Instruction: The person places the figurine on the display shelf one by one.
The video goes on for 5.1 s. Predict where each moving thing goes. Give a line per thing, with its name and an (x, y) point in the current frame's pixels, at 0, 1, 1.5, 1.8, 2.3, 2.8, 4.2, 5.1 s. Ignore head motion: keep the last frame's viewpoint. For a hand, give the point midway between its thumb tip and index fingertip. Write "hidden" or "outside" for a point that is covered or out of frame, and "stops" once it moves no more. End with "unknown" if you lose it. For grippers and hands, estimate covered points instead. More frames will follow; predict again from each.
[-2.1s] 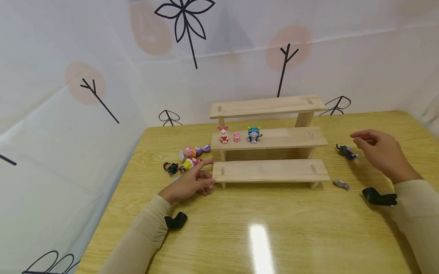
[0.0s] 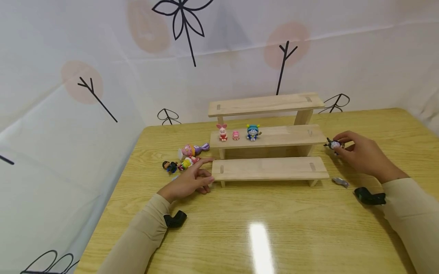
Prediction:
dark blue Doraemon figurine with dark helmet: (334, 145) (334, 126) (321, 127) (309, 125) (292, 125) (278, 128) (274, 132) (274, 132)
right hand: (340, 144) (344, 128) (330, 127) (317, 124) (299, 125) (286, 126) (283, 132) (308, 138)

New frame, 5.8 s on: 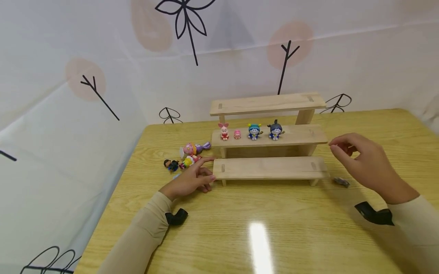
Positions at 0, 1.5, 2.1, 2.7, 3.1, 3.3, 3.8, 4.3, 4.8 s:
small gray Totoro figurine: (341, 181) (338, 179) (336, 174) (337, 157) (344, 136) (338, 133) (314, 131) (299, 130) (295, 130)
right hand: (338, 148) (343, 180) (340, 175) (342, 158) (349, 139) (344, 135) (321, 133) (305, 133) (300, 133)

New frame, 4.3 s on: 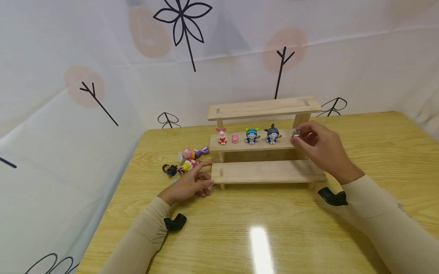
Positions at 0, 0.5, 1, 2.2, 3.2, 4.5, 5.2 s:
left hand: (220, 170) (220, 170) (219, 170) (220, 171) (220, 171) (198, 144) (198, 147)
right hand: (301, 137) (297, 136) (298, 135) (343, 141) (330, 172) (326, 169) (326, 168)

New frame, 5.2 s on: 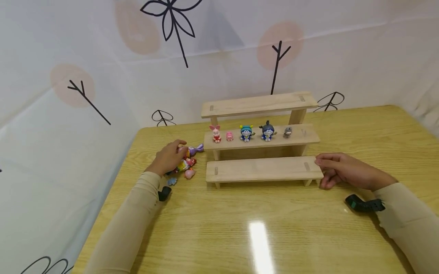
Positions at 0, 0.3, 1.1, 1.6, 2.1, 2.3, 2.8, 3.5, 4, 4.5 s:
purple rabbit figurine: (191, 151) (190, 151) (185, 143) (174, 132) (170, 128) (173, 129) (190, 136) (241, 146) (275, 151) (292, 154)
left hand: (193, 145) (194, 145) (189, 140) (179, 132) (174, 131) (177, 132) (193, 135) (249, 145) (287, 150) (308, 153)

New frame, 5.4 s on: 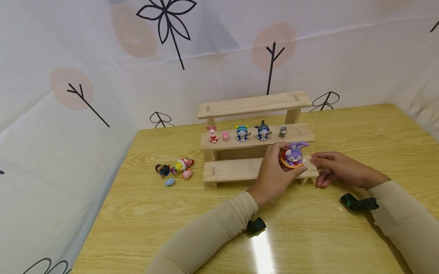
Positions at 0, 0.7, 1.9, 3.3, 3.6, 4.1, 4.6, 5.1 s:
left hand: (306, 156) (309, 161) (252, 161) (190, 150) (187, 151) (190, 156) (192, 157) (194, 160)

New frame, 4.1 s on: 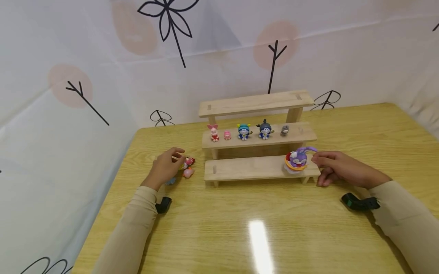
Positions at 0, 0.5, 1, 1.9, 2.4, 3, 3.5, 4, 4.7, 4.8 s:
pink bear dessert figurine: (187, 162) (187, 162) (186, 162) (182, 153) (179, 144) (180, 138) (186, 135) (210, 136) (240, 143) (243, 145)
left hand: (191, 155) (193, 156) (194, 159) (192, 151) (188, 142) (188, 135) (195, 134) (219, 135) (251, 141) (253, 143)

